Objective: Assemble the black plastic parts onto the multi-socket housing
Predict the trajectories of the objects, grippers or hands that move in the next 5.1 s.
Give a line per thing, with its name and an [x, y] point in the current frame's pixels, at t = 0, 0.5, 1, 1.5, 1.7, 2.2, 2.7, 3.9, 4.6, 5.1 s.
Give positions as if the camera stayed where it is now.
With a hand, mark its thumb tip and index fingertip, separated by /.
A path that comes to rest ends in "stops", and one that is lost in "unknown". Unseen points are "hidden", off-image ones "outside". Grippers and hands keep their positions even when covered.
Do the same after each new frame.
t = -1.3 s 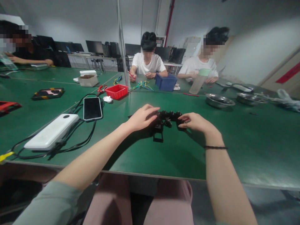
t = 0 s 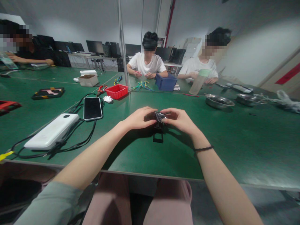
black socket module with metal contacts: [159, 117] [159, 115] [160, 121] [166, 128] [166, 128] hidden hidden hidden hidden hidden
black socket module with metal contacts: hidden hidden hidden [177, 117] [176, 116] [181, 113] [164, 114] [162, 122] [166, 126] [166, 127]
black socket module with metal contacts: hidden hidden hidden hidden hidden hidden hidden hidden [178, 112] [163, 111]
black square plastic frame: hidden hidden hidden [171, 157] [171, 157] [172, 148] stops
left hand: [156, 121]/[158, 112] [159, 121]/[158, 110] [156, 115]/[159, 105] [156, 120]/[162, 114] [167, 129]/[172, 119] [175, 153]/[177, 145] [164, 119]/[162, 109] [162, 129]/[166, 114] [167, 130]/[170, 121] [161, 117]/[161, 108]
right hand: [161, 121]/[160, 114] [161, 119]/[161, 112] [164, 121]/[162, 118] [179, 115]/[175, 110] [178, 115]/[174, 111] [180, 112]/[179, 108] [166, 118]/[165, 111] [169, 122]/[168, 119] [176, 112]/[175, 107] [165, 116]/[163, 108]

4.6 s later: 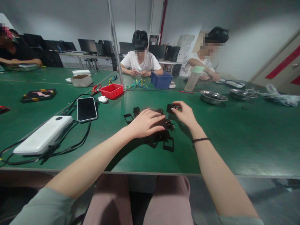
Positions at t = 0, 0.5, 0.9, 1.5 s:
black socket module with metal contacts: [173, 109] [158, 109] [157, 115] [157, 114]
left hand: [162, 127]/[166, 118] [157, 114]/[156, 106] [154, 115]/[154, 108] [150, 111]/[151, 106]
right hand: [171, 109]/[171, 104] [160, 114]/[158, 106] [166, 114]/[165, 110] [162, 111]/[158, 107]

